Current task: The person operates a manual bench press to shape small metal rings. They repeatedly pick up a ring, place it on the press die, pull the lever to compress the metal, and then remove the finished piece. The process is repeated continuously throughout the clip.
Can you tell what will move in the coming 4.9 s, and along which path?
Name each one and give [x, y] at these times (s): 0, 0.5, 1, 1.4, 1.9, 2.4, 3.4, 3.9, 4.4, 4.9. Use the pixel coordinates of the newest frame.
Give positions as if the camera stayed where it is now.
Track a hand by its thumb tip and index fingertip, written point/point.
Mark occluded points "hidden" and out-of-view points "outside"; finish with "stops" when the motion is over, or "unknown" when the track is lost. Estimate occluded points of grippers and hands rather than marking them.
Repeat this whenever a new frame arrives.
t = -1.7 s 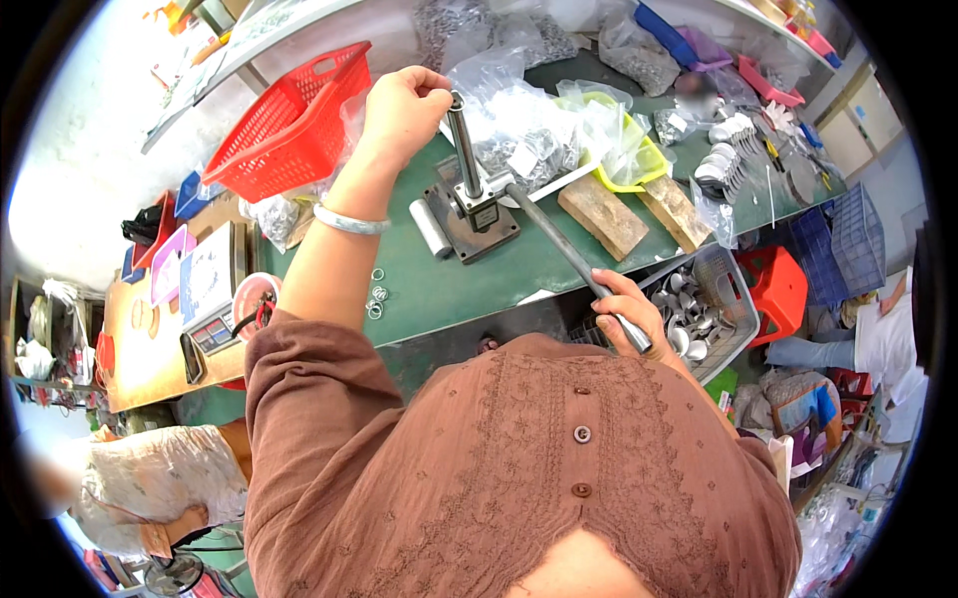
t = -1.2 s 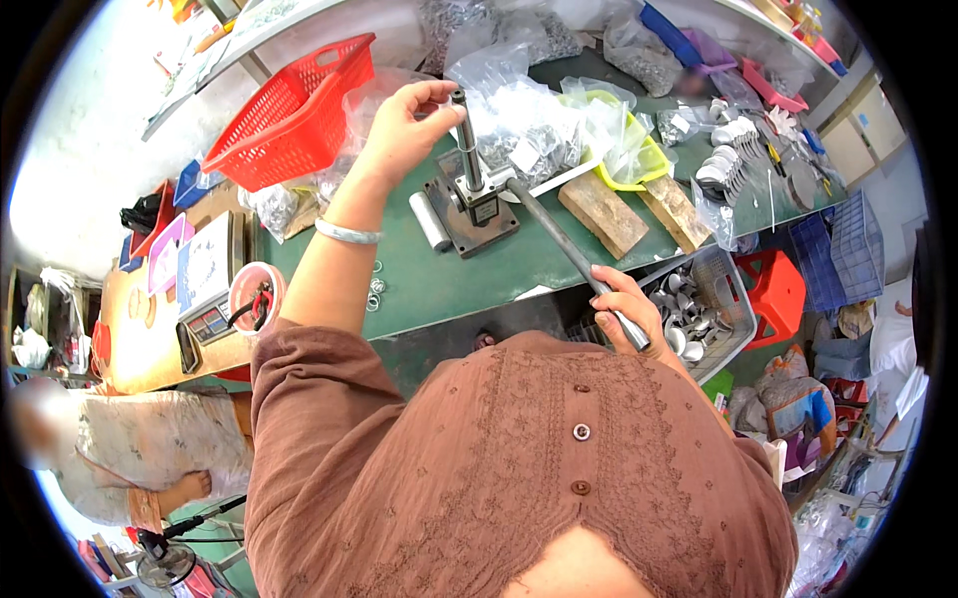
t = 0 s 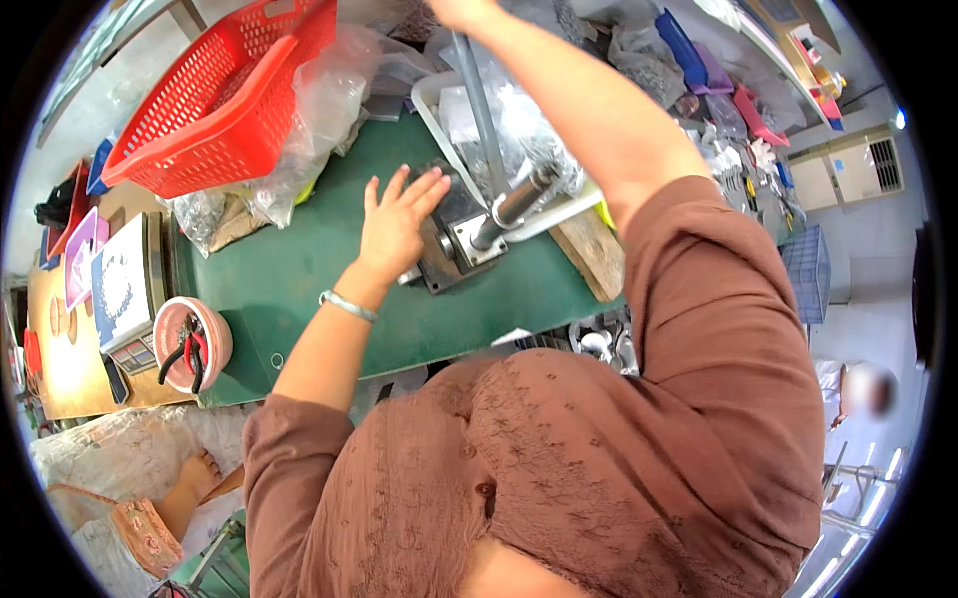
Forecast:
long steel press lever: [477, 102] [520, 77] [583, 329] [527, 88] [475, 109] [607, 318] [485, 107] [487, 101] [591, 331] [588, 334]
left hand: [406, 218]/[444, 180] [405, 219]/[442, 176] [392, 210]/[437, 167] [402, 222]/[435, 177] [415, 223]/[446, 179] [407, 221]/[442, 173] [415, 226]/[444, 181] [420, 221]/[447, 180] [398, 216]/[438, 168] [490, 209]/[481, 174]
right hand: outside outside [615, 417]/[622, 399] outside outside [651, 374]/[651, 366] [416, 5]/[434, 10] outside/[448, 2] [616, 408]/[625, 389] [600, 398]/[612, 379]

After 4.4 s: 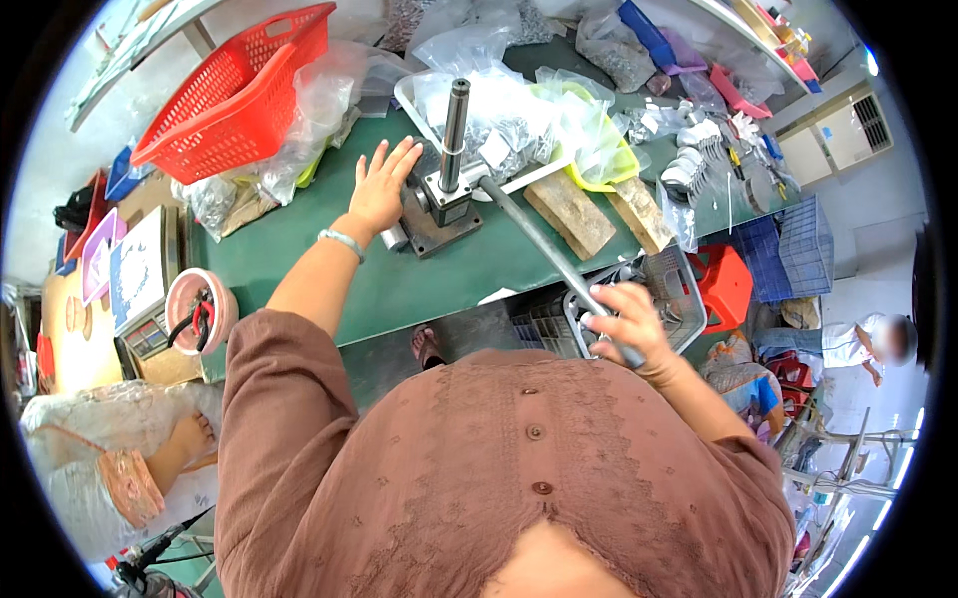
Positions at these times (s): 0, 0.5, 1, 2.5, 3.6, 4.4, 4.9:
long steel press lever: [555, 260] [553, 265] [554, 267] [554, 253] [553, 264] [547, 253] [467, 78]
small silver ring: [452, 149] [447, 152] [456, 103] [320, 271] hidden hidden hidden
small silver ring: hidden hidden hidden hidden [450, 97] [449, 160] [449, 160]
left hand: [384, 193]/[415, 147] [451, 162]/[442, 135] [462, 112]/[449, 82] [317, 276]/[321, 270] [461, 111]/[452, 83] [388, 174]/[377, 152] [416, 168]/[402, 141]
right hand: [594, 339]/[597, 314] [578, 333]/[585, 309] [577, 332]/[585, 310] [602, 331]/[601, 311] [580, 334]/[586, 312] [581, 348]/[589, 314] outside

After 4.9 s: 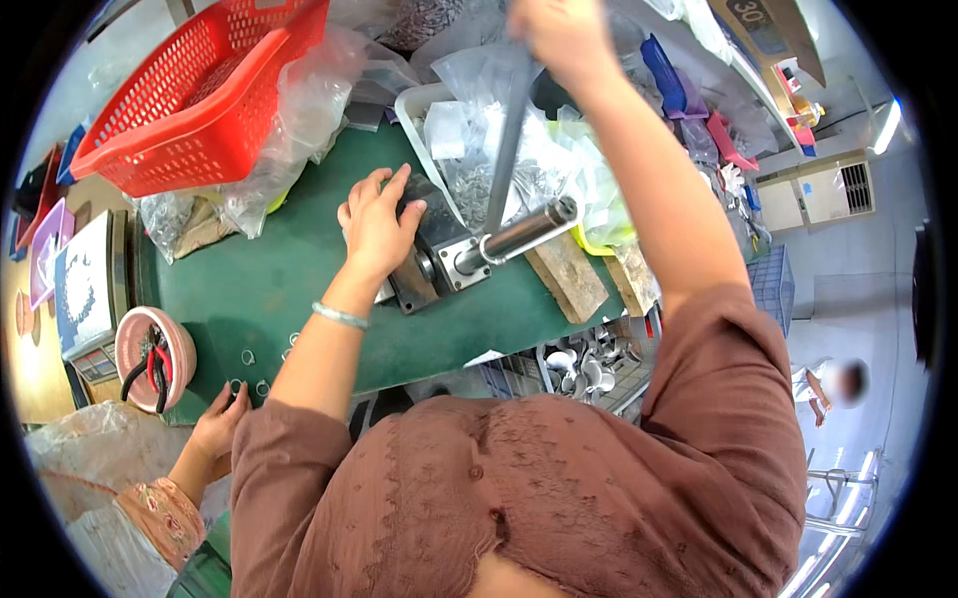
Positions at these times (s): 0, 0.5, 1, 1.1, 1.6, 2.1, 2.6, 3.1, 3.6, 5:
long steel press lever: [512, 127] [465, 107] [559, 343] [564, 355] [541, 108] [474, 121] [481, 112] [565, 354] hidden [564, 353]
small silver ring: [489, 250] [489, 250] [489, 250] [489, 250] [489, 250] [489, 250] [489, 250] [489, 250] [486, 252] [249, 362]
left hand: [416, 209]/[403, 172] [417, 204]/[416, 179] [413, 190]/[411, 169] [413, 190]/[411, 170] [408, 196]/[408, 177] [418, 204]/[419, 184] [419, 200]/[420, 179] [402, 186]/[405, 160] [482, 240]/[459, 205] [270, 346]/[248, 324]
right hand: outside/[509, 11] [425, 3]/[443, 7] [601, 431]/[607, 421] [587, 438]/[597, 421] outside/[544, 18] outside/[437, 13] outside/[453, 14] [587, 433]/[596, 420] unknown

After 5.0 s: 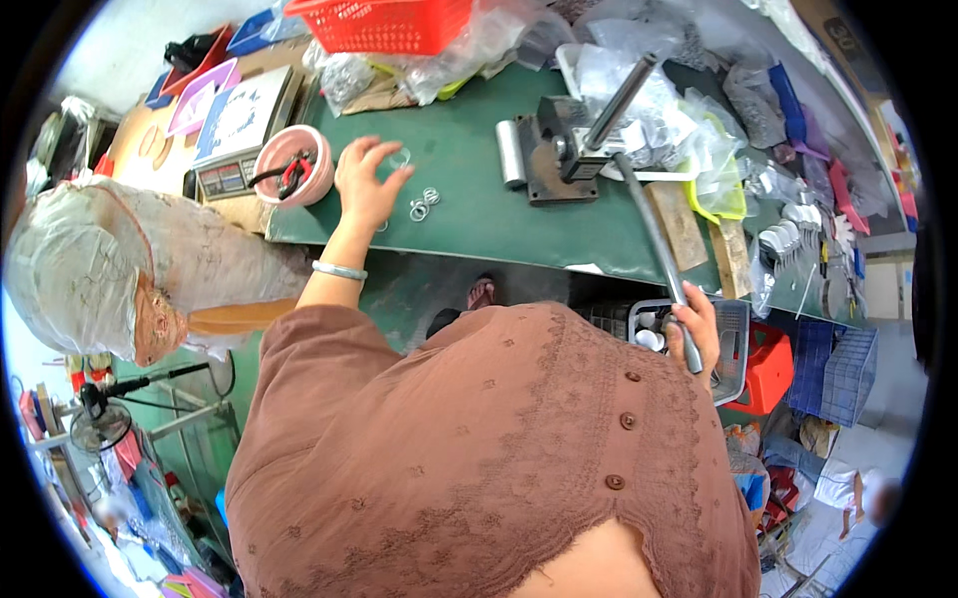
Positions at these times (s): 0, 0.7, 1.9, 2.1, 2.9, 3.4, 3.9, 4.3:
long steel press lever: [660, 251] [664, 250] [659, 258] [660, 258] [657, 256] [659, 244] [685, 61] [606, 90]
left hand: [414, 173]/[405, 148] [419, 211]/[412, 195] [633, 80]/[641, 24] [631, 86]/[634, 30] [632, 91]/[632, 39] [609, 92]/[600, 37] [534, 134]/[566, 122] [534, 145]/[569, 129]
right hand: [670, 327]/[676, 311] [675, 329]/[681, 312] [660, 330]/[671, 313] [660, 331]/[671, 314] [657, 335]/[669, 316] [664, 339]/[677, 317] [689, 3]/[700, 14] outside/[587, 8]

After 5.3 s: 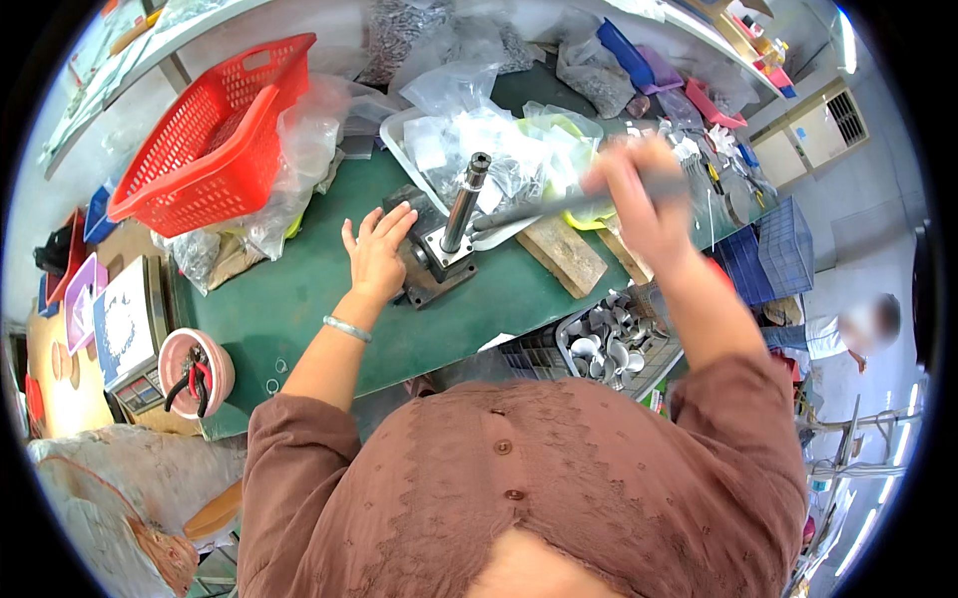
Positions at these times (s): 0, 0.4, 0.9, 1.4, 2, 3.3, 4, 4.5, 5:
long steel press lever: [569, 202] [446, 156] [573, 232] [585, 280] [440, 145] [555, 314] [557, 319] [587, 231] [443, 151]
left hand: [385, 250]/[413, 216] [396, 255]/[423, 221] [386, 250]/[413, 214] [390, 247]/[415, 213] [399, 259]/[423, 223] [460, 212]/[451, 169] [476, 203]/[462, 174] [387, 240]/[415, 218] [393, 252]/[420, 223]
right hand: [591, 170]/[591, 170] [380, 71]/[399, 69] [591, 225]/[591, 216] [617, 312]/[619, 285] [385, 75]/[400, 74] [591, 382]/[588, 365] [592, 380]/[588, 364] [613, 224]/[610, 209] [380, 75]/[400, 74]

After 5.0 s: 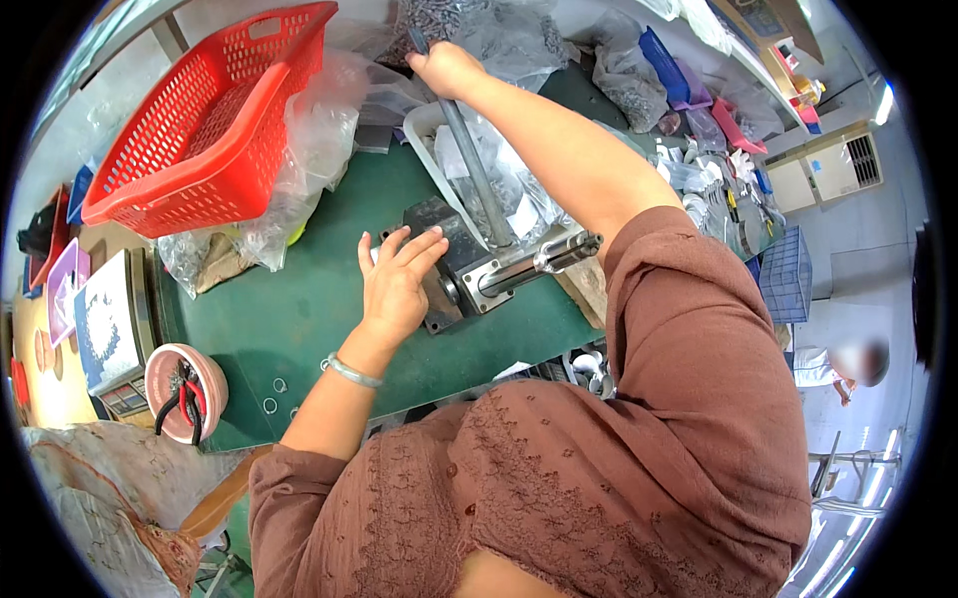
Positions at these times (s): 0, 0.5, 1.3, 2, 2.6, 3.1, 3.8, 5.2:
long steel press lever: [469, 152] [595, 187] [627, 223] [482, 138] [587, 360] [526, 141] [543, 139] [472, 156]
right hand: [406, 58]/[428, 59] [619, 119]/[613, 124] [653, 172]/[643, 170] [428, 32]/[446, 35] [614, 439]/[619, 421] [487, 7]/[500, 12] [543, 27]/[553, 26] [409, 55]/[428, 53]

